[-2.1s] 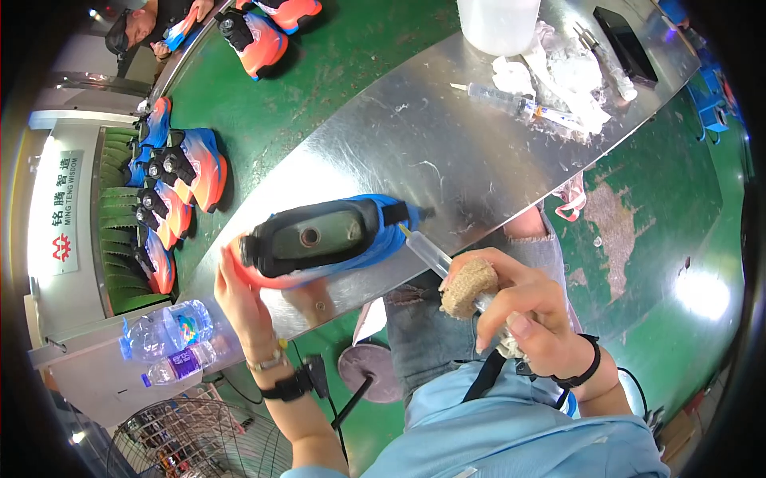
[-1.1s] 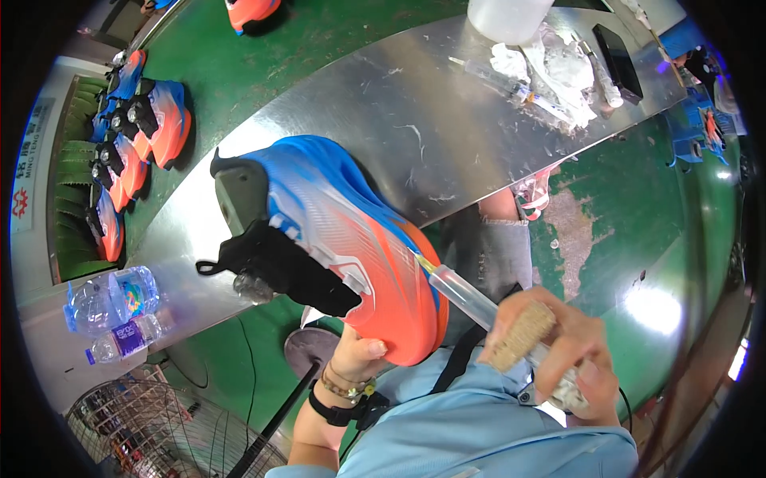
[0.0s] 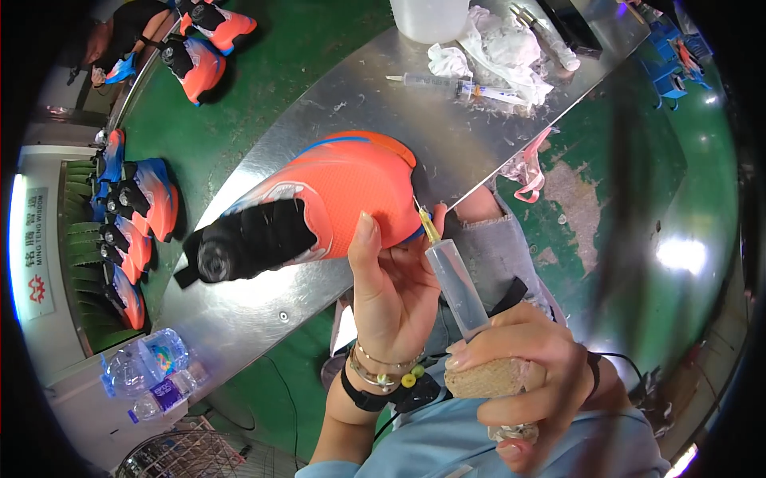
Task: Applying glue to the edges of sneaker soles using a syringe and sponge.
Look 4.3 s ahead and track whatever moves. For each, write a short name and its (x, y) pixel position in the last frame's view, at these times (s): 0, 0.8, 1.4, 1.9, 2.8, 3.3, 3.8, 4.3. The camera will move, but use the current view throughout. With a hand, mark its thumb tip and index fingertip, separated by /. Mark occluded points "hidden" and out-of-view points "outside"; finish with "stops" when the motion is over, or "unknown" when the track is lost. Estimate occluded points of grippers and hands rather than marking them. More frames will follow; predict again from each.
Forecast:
glue syringe with yellow tip: (464, 301) (595, 222) (541, 106) (559, 105) (529, 116) (440, 338) (417, 333) (389, 289)
tan sponge: (494, 378) (594, 327) (551, 137) (573, 131) (548, 143) (585, 380) (560, 396) (479, 323)
orange and blue sneaker: (311, 209) (271, 188) (160, 184) stops
orange and blue sneaker: (194, 66) (194, 66) (194, 66) (194, 68) (247, 338) (166, 406) (152, 358) (61, 308)
left hand: (354, 216)/(388, 192) (277, 193)/(307, 173) (188, 148)/(205, 142) (184, 108)/(192, 102) (164, 285)/(159, 238) (255, 345)/(160, 247) (271, 365)/(159, 226) (173, 306)/(127, 197)
right hand: (495, 445)/(484, 416) (569, 407)/(560, 362) (563, 188)/(542, 187) (612, 172)/(567, 185) (582, 186)/(540, 204) unknown

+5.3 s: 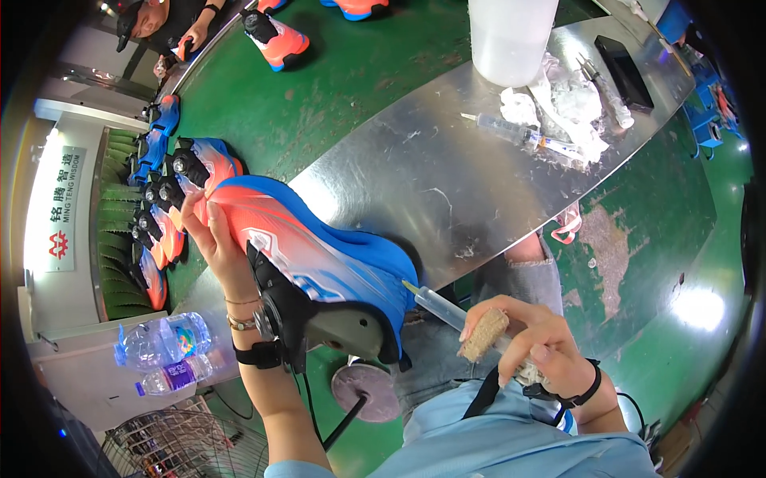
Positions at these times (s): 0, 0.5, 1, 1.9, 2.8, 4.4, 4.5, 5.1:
glue syringe with yellow tip: (455, 317) (420, 292) (427, 318) (526, 347) (495, 331) (586, 143) (588, 149) (620, 174)
tan sponge: (483, 335) (440, 312) (451, 330) (559, 383) (508, 387) (596, 172) (598, 172) (629, 198)
orange and blue sneaker: (321, 269) (319, 287) (364, 313) (374, 295) (350, 247) (217, 159) stops
orange and blue sneaker: (276, 39) (276, 39) (276, 39) (276, 39) (276, 39) (276, 39) (276, 39) (288, 151)
left hand: (207, 207)/(199, 193) (244, 322)/(248, 315) (380, 396)/(391, 365) (448, 333)/(458, 259) (419, 246)/(437, 221) (264, 98)/(289, 99) (256, 93)/(282, 96) (259, 233)/(278, 213)
right hand: (533, 352)/(506, 381) (475, 339)/(466, 360) (507, 325)/(477, 368) (601, 411)/(557, 433) (514, 446)/(496, 432) (604, 220)/(587, 221) (616, 210)/(593, 219) (661, 234)/(619, 247)

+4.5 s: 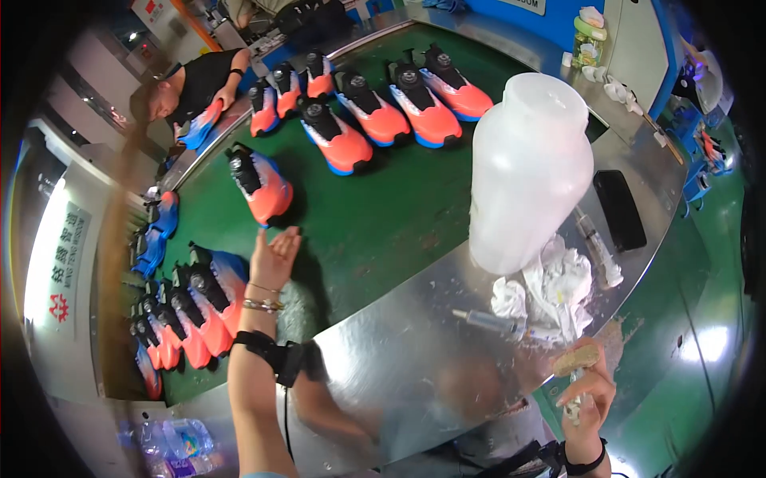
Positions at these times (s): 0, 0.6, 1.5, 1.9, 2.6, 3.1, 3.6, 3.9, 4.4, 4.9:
glue syringe with yellow tip: (571, 338) (592, 370) outside outside outside outside outside (442, 477) (418, 465) (414, 477)
tan sponge: (576, 360) (597, 389) outside outside outside outside outside outside outside outside
orange and blue sneaker: (260, 183) (296, 334) outside outside outside (330, 477) (326, 450) (325, 427) (331, 423) (363, 466)
left hand: (263, 226)/(288, 228) (269, 387)/(285, 367) outside/(286, 459) outside/(319, 469) outside/(263, 414) (257, 467)/(198, 425) (227, 408)/(162, 384) (223, 372)/(181, 356) (251, 434)/(230, 420) outside
right hand: (582, 400)/(564, 398) (618, 417)/(580, 424) unknown

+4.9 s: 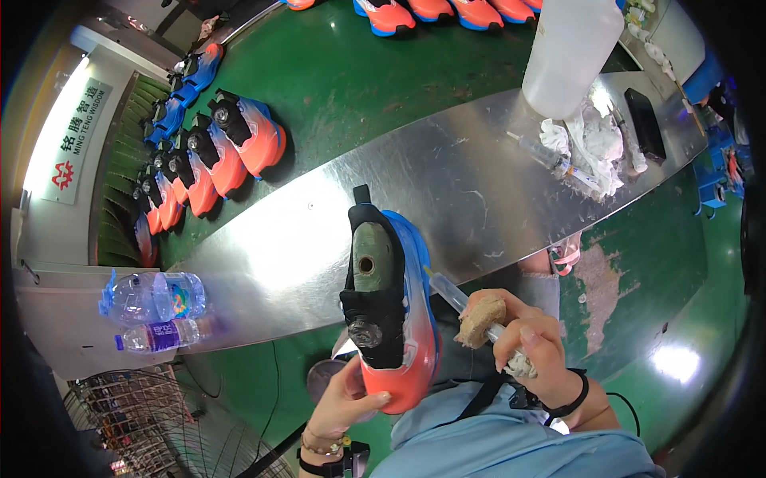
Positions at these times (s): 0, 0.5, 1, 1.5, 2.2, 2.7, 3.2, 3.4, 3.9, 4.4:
glue syringe with yellow tip: (461, 302) (493, 339) (572, 338) (551, 323) (523, 318) (609, 276) (620, 219) (632, 188) (613, 194) (632, 184)
tan sponge: (480, 320) (522, 357) (605, 371) (570, 375) (532, 378) (606, 338) (619, 249) (626, 214) (607, 213) (645, 201)
orange and blue sneaker: (389, 305) (400, 299) (415, 272) (416, 247) (413, 215) (409, 214) (261, 110) (272, 106) stops
orange and blue sneaker: (383, 14) (383, 14) (383, 14) (383, 14) (383, 14) (383, 14) (383, 14) (383, 14) (376, 9) (352, 257)
left hand: (382, 390)/(370, 347) (438, 387)/(449, 351) (483, 317)/(492, 266) (487, 270)/(496, 239) (482, 234)/(493, 227) (461, 238)/(472, 230) (284, 128)/(307, 127) (346, 80)/(370, 88) (352, 46)/(360, 45) (303, 338)/(318, 324)
right hand: (525, 333)/(497, 364) (583, 364)/(533, 402) (665, 388)/(598, 420) (585, 435)/(555, 421) (530, 428)/(516, 410) (590, 400)/(579, 375) (610, 299)/(604, 284) (611, 246)/(613, 238) (600, 244)/(604, 221) (671, 221)/(653, 236)

